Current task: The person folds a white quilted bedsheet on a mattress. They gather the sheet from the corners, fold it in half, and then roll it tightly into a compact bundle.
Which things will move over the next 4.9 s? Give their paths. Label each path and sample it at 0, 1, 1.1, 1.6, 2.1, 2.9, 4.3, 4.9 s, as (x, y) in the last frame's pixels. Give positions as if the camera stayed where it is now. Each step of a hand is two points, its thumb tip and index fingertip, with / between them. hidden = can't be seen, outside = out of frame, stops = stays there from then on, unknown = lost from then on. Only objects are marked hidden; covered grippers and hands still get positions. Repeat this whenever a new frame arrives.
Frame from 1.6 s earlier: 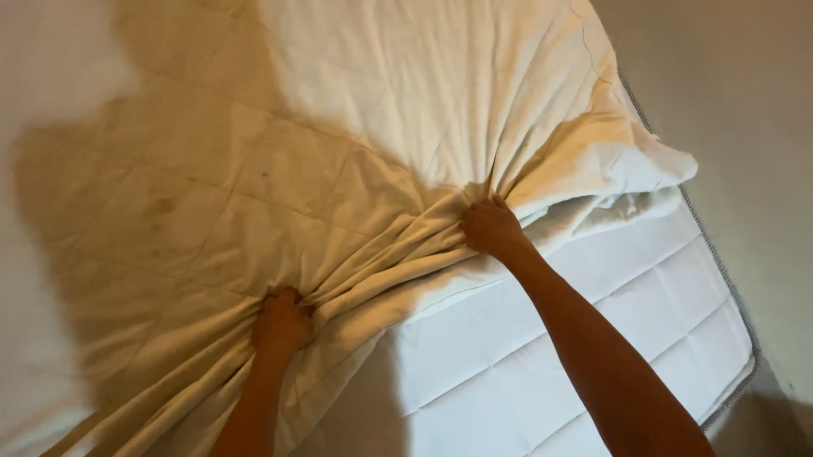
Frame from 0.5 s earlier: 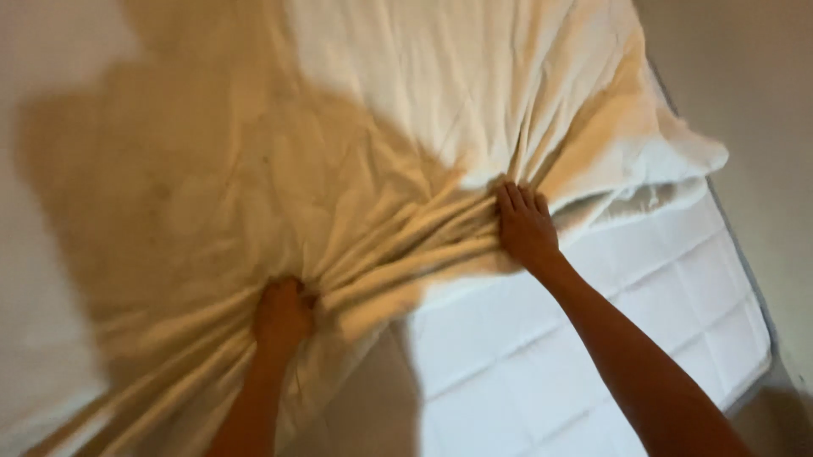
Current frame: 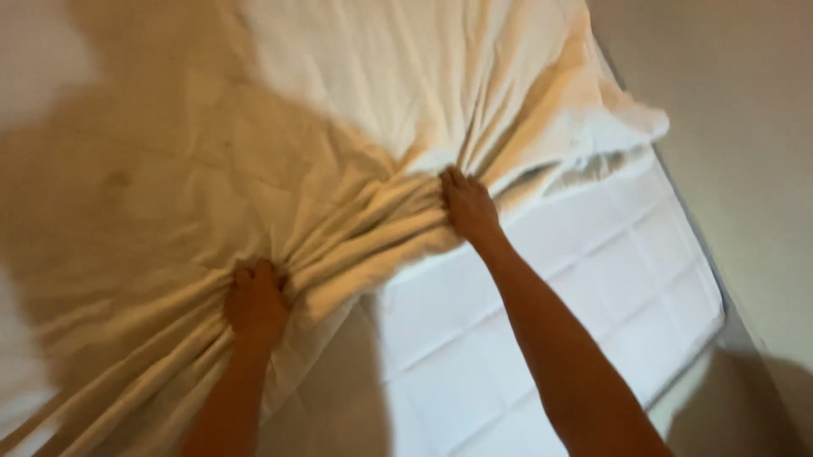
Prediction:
white quilted bedsheet: (286, 152) (370, 98) (373, 104) (377, 138) (442, 115) (441, 112) (492, 76) (542, 82)
left hand: (285, 282)/(269, 273) (457, 210)/(437, 182) (475, 213)/(454, 183) (457, 215)/(440, 186) (458, 219)/(440, 197) (467, 221)/(448, 196) (574, 135)/(554, 133) (617, 155)/(605, 146)
right hand: (447, 199)/(444, 175) (535, 174)/(518, 150) (525, 173)/(512, 150) (505, 168)/(492, 151) (507, 161)/(498, 141) (519, 148)/(510, 140) (582, 120)/(564, 108) (630, 130)/(614, 119)

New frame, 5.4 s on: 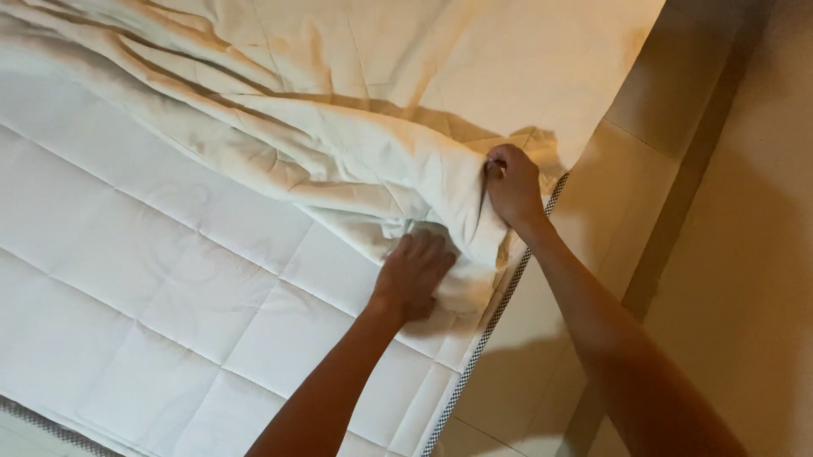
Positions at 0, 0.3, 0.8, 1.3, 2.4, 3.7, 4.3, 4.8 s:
white quilted bedsheet: (381, 102) (375, 88) (345, 108) (345, 128) (385, 134) (374, 155) (368, 168) (367, 177)
left hand: (433, 290)/(448, 253) (425, 209)/(423, 190) (393, 286)/(393, 271) (396, 268)/(400, 232) (427, 264)/(425, 243) (391, 294)/(392, 292) (379, 331)/(388, 301) (374, 328)/(372, 320)
right hand: (493, 164)/(490, 155) (452, 238)/(460, 188) (456, 241)/(464, 242) (448, 273)/(451, 254) (484, 246)/(480, 239) (437, 329)/(425, 313) (426, 330)/(429, 333) (419, 340)/(421, 310)

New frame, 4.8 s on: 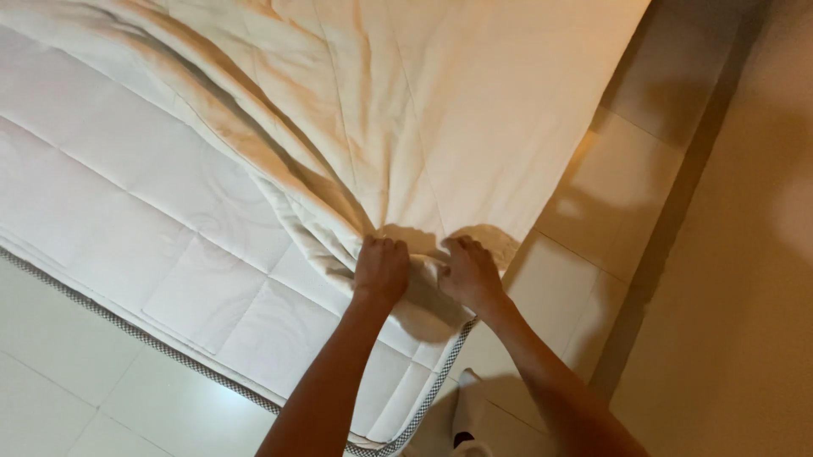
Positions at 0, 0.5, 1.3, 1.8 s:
white quilted bedsheet: (400, 121) (399, 127) (384, 105) (364, 85)
left hand: (399, 262)/(398, 256) (344, 229)/(342, 204) (299, 239)/(304, 201) (309, 214)/(295, 220)
right hand: (442, 265)/(443, 240) (416, 265)/(419, 254) (359, 245)/(358, 242) (301, 235)/(309, 221)

